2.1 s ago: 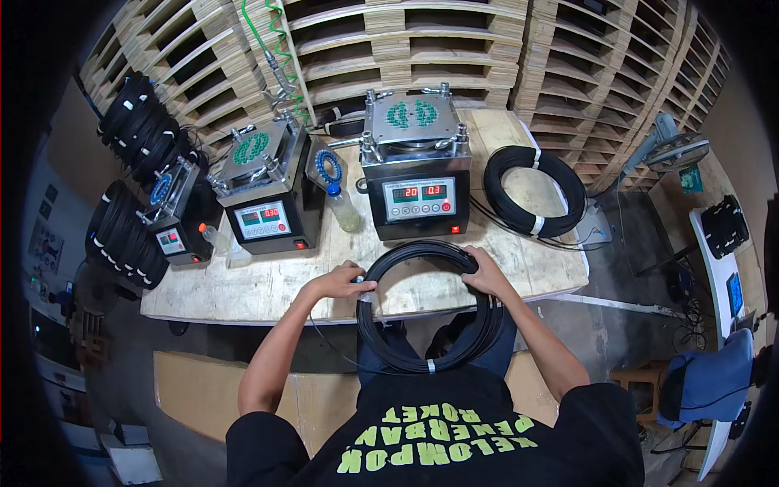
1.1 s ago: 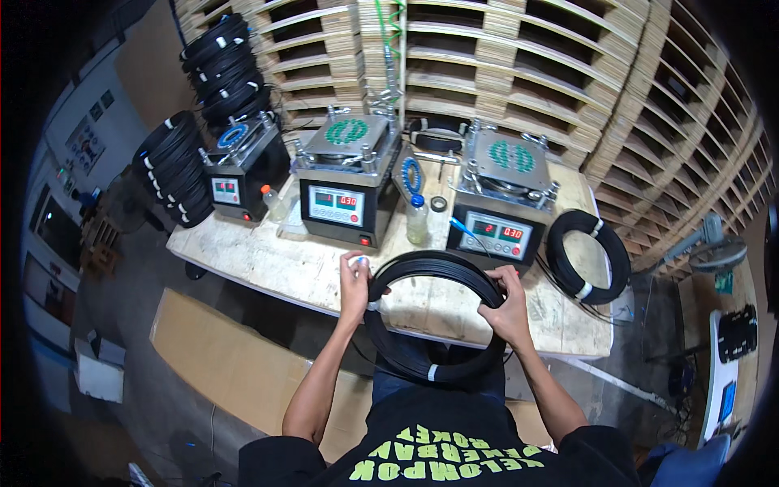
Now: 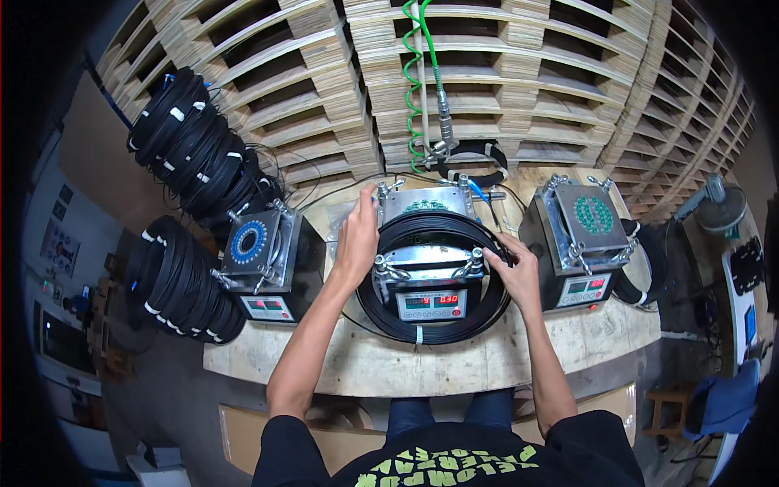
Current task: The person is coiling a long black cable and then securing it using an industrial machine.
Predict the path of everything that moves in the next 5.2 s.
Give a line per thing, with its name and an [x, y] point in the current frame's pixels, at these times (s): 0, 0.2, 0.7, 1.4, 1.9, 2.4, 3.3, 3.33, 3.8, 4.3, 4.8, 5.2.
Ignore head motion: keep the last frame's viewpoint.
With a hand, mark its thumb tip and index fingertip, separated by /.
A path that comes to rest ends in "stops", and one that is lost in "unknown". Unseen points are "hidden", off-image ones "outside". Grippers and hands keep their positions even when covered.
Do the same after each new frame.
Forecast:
left hand: [369, 202]/[368, 185] [361, 165]/[350, 162] [401, 176]/[401, 167] [387, 176]/[391, 173] [395, 186]/[392, 184] [392, 191]/[393, 187] [406, 198]/[404, 193] [407, 199]/[405, 194] [411, 201]/[410, 196] [410, 197]/[412, 196] [414, 198]/[420, 194] [377, 229]/[375, 214]
right hand: [487, 252]/[498, 235] [519, 228]/[516, 221] [481, 184]/[479, 176] [454, 160]/[448, 153] [450, 179]/[438, 169] [446, 198]/[441, 193] [438, 198]/[438, 191] [440, 199]/[440, 192] [459, 204]/[453, 193] [446, 211]/[440, 197] [452, 213]/[446, 206] [477, 218]/[475, 197]

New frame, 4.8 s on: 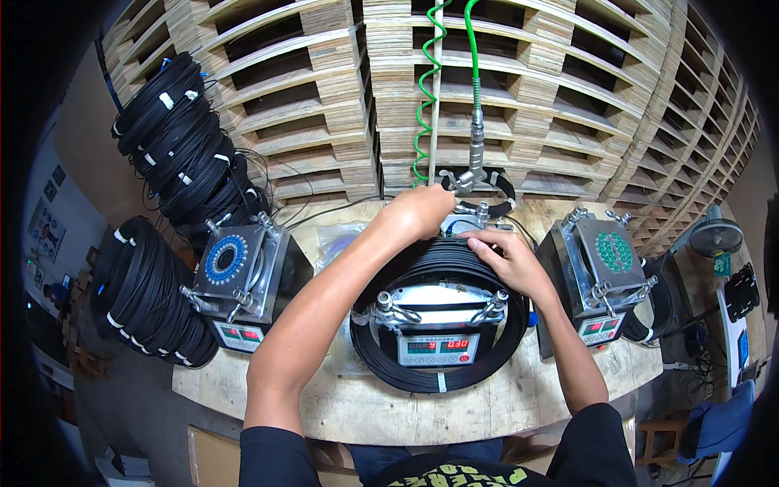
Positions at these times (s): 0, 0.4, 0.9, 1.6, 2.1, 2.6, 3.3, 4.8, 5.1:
left hand: [425, 225]/[432, 221] [381, 258]/[377, 240] [374, 275]/[382, 269] [447, 207]/[422, 222] [437, 207]/[430, 220] [434, 207]/[437, 215] [440, 206]/[432, 217] [372, 201]/[378, 195] [363, 222]/[363, 202]
right hand: [471, 245]/[462, 237] [498, 252]/[495, 228] [508, 258]/[503, 262] [444, 214]/[470, 198] [481, 190]/[480, 190] [490, 183]/[481, 185] [487, 187]/[485, 177] [483, 197]/[496, 188] [489, 198]/[505, 183]

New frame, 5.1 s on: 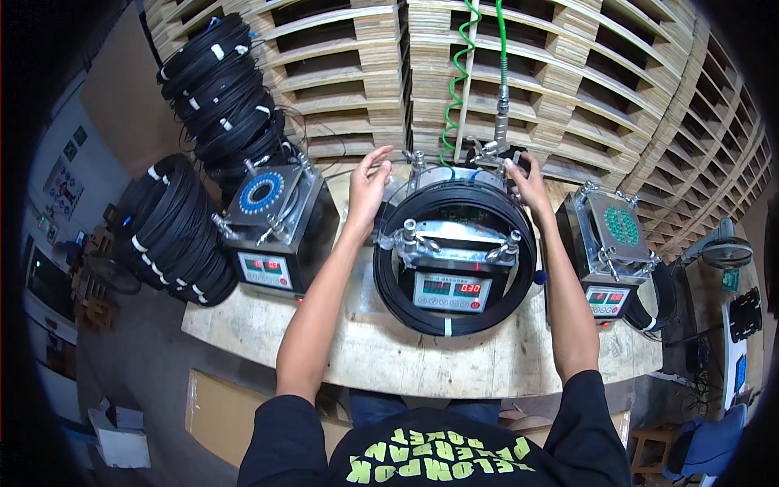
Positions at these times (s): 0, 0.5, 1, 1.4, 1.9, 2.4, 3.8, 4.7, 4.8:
steel clamp lever: [417, 240] [401, 249] [391, 243] stops
left hand: [391, 168]/[393, 152] [419, 247]/[413, 240] [397, 247]/[391, 233] [392, 243]/[390, 228] [390, 244]/[393, 241] stops
right hand: [507, 163]/[523, 154] [529, 245]/[525, 233] [523, 251]/[521, 237] [517, 253]/[519, 237] [521, 267]/[528, 266] [525, 261]/[533, 258] [525, 265]/[535, 260] [472, 303]/[475, 293] [471, 303]/[474, 293]

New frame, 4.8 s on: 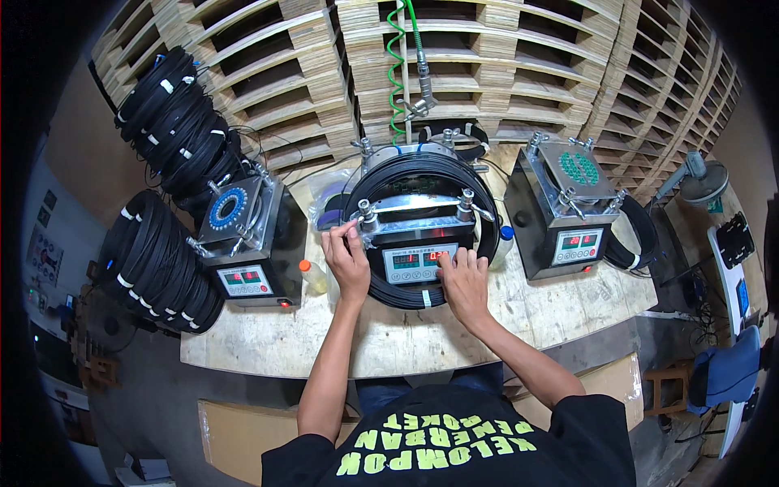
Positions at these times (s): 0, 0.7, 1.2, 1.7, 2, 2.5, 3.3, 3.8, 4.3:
left hand: [352, 230]/[352, 225] [351, 230]/[354, 224] [327, 212]/[338, 201] [341, 212]/[355, 210] [341, 214]/[338, 209] [361, 234]/[347, 232] [356, 140]/[356, 144] [361, 134]/[359, 144] [377, 132]/[357, 137]
right hand: [446, 271]/[447, 260] [443, 268]/[447, 259] [508, 188]/[499, 183] [498, 180]/[486, 188] [508, 190]/[503, 193] [480, 216]/[493, 216] [456, 130]/[456, 135] [455, 125]/[456, 128] [448, 134]/[452, 133]

